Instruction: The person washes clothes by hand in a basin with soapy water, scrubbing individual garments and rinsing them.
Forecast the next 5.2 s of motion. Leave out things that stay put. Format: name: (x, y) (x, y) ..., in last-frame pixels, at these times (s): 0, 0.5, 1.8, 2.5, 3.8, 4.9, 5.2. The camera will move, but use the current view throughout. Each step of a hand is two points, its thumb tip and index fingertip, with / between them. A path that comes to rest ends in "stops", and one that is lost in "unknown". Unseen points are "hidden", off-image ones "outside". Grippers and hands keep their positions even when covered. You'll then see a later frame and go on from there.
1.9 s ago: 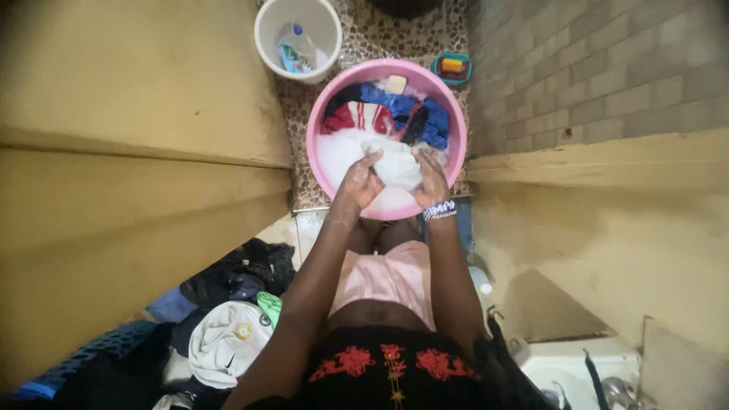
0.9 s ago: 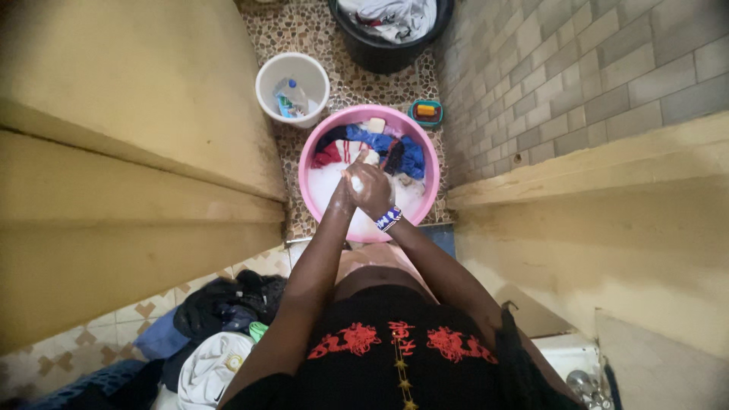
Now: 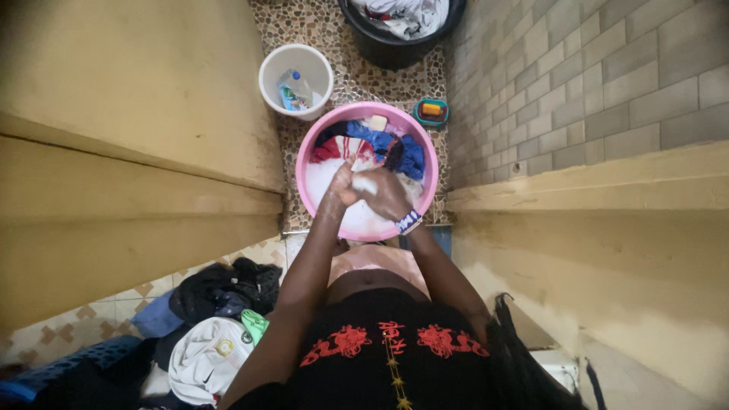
white garment: (364, 182) (361, 175) (363, 154) (377, 154) (373, 164) (360, 151) (331, 183)
left hand: (353, 153)/(378, 165) (366, 148)/(380, 150) (361, 131)/(379, 135) (352, 124)/(376, 129) (355, 160)/(364, 159) (343, 161)/(362, 166) (335, 150)/(352, 158)
right hand: (359, 193)/(357, 179) (352, 178)/(362, 170) (353, 161)/(361, 155) (388, 138)/(396, 122) (373, 155)/(377, 149) (359, 155)/(359, 139) (323, 203)/(326, 187)

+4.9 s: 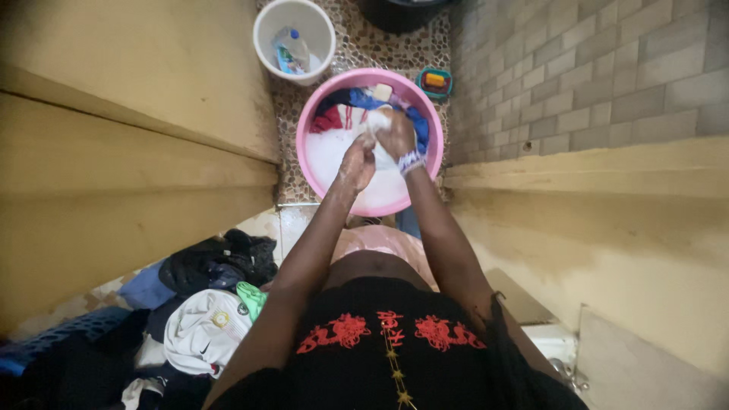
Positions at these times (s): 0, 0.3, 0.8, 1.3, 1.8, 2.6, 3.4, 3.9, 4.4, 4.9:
white garment: (377, 123) (347, 156) (386, 150) (358, 164) (381, 122) (380, 171) (359, 205) (368, 188) (361, 171) (366, 179)
left hand: (359, 133)/(377, 139) (350, 120)/(369, 130) (387, 139)/(391, 137) (358, 117)/(375, 129) (390, 118)/(395, 113) (363, 179)/(362, 179) (352, 198)/(348, 195) (350, 179)/(355, 188) (359, 164)/(364, 161) (356, 171)/(361, 182)
right hand: (377, 127)/(378, 110) (342, 178)/(345, 161) (383, 121)/(390, 114) (352, 172)/(350, 159) (394, 115)/(398, 110) (405, 172)/(414, 159) (369, 203)/(370, 201) (376, 192)/(372, 195) (373, 160)/(376, 169) (360, 170)/(362, 160)

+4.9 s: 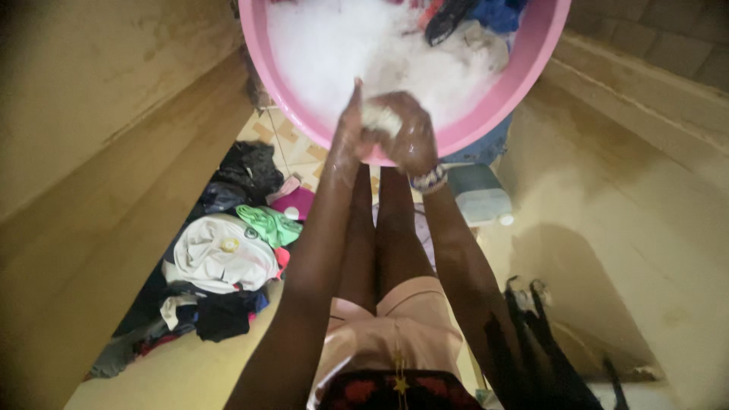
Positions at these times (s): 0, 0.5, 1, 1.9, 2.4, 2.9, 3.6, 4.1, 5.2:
white garment: (382, 118) (383, 100) (383, 94) (394, 93) (386, 106) (395, 111) (360, 105) (420, 88) (423, 184)
left hand: (363, 89)/(375, 97) (353, 68)/(378, 67) (362, 95)/(376, 91) (371, 76)/(374, 85) (397, 116)/(392, 102) (386, 114)/(392, 116) (332, 110)/(349, 95) (352, 97)/(366, 96) (368, 111)/(396, 109)
right hand: (368, 120)/(372, 100) (396, 81)/(398, 92) (387, 91)/(394, 66) (394, 52)/(392, 44) (393, 88)/(417, 79) (397, 112)/(404, 78) (365, 122)/(372, 111) (374, 104)/(383, 82) (485, 322)/(500, 235)

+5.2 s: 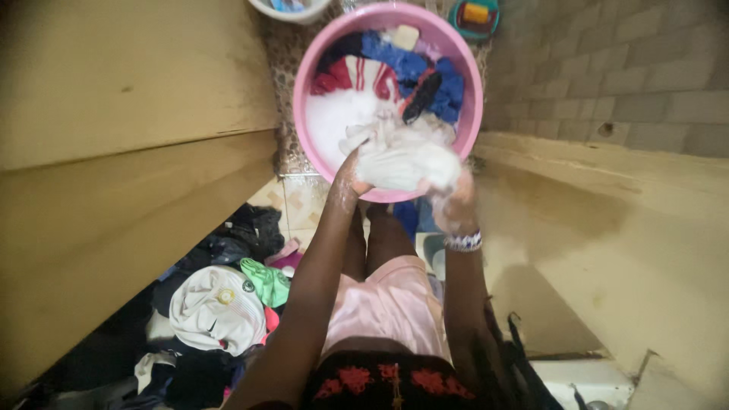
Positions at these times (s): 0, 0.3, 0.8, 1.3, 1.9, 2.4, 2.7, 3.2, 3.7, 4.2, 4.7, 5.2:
white garment: (404, 163) (414, 153) (436, 148) (430, 154) (385, 121) (344, 118) (370, 112) (396, 116) (401, 94) (406, 107) (467, 148) (455, 136)
left hand: (370, 142)/(387, 142) (387, 158)/(409, 159) (418, 157)/(441, 141) (418, 165)/(437, 155) (403, 144)/(364, 105) (370, 146)/(368, 128) (377, 125)/(385, 108) (422, 144)/(422, 131) (433, 141)/(413, 109) (432, 136)/(398, 111) (463, 140)/(487, 152) (469, 166)/(475, 160)
right hand: (438, 189)/(442, 152) (440, 114)/(430, 95) (400, 157)/(409, 124) (424, 120)/(406, 97) (383, 75)/(361, 73) (351, 55)/(319, 62) (372, 98)/(331, 94) (382, 75)/(366, 49) (382, 88)/(393, 49) (391, 82)/(402, 64) (490, 99)/(445, 74) (444, 104)/(453, 73)

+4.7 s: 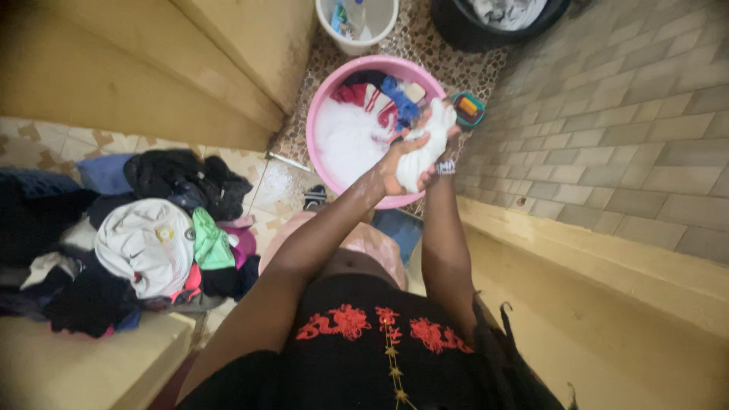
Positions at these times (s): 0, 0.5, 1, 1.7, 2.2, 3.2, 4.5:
white garment: (425, 145) (421, 142) (421, 141) (424, 147) outside hidden hidden
left hand: (424, 136)/(436, 150) (423, 165)/(428, 164) (421, 166)/(419, 132) (407, 154)/(403, 150) (395, 137)/(398, 130) (148, 185)/(151, 175) outside
right hand: (449, 120)/(429, 98) (421, 122)/(434, 106) (420, 119)/(432, 119) (422, 137)/(442, 123) (444, 110)/(434, 99) (162, 183)/(155, 179) outside

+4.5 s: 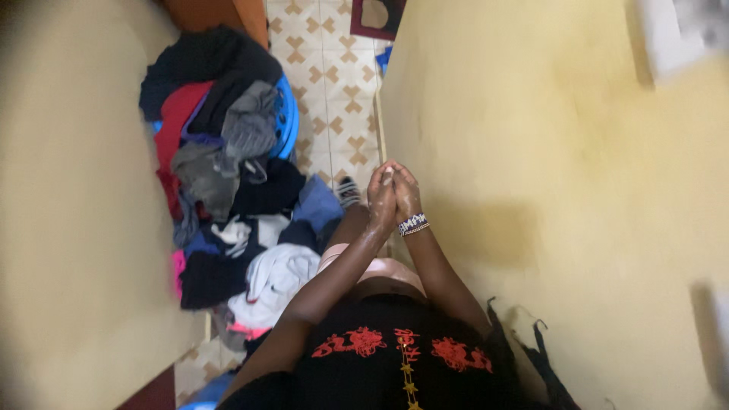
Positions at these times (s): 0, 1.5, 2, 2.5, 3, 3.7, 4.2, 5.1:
left hand: (388, 172)/(393, 165) outside outside outside outside outside outside outside
right hand: (394, 170)/(386, 164) outside outside outside outside outside outside outside

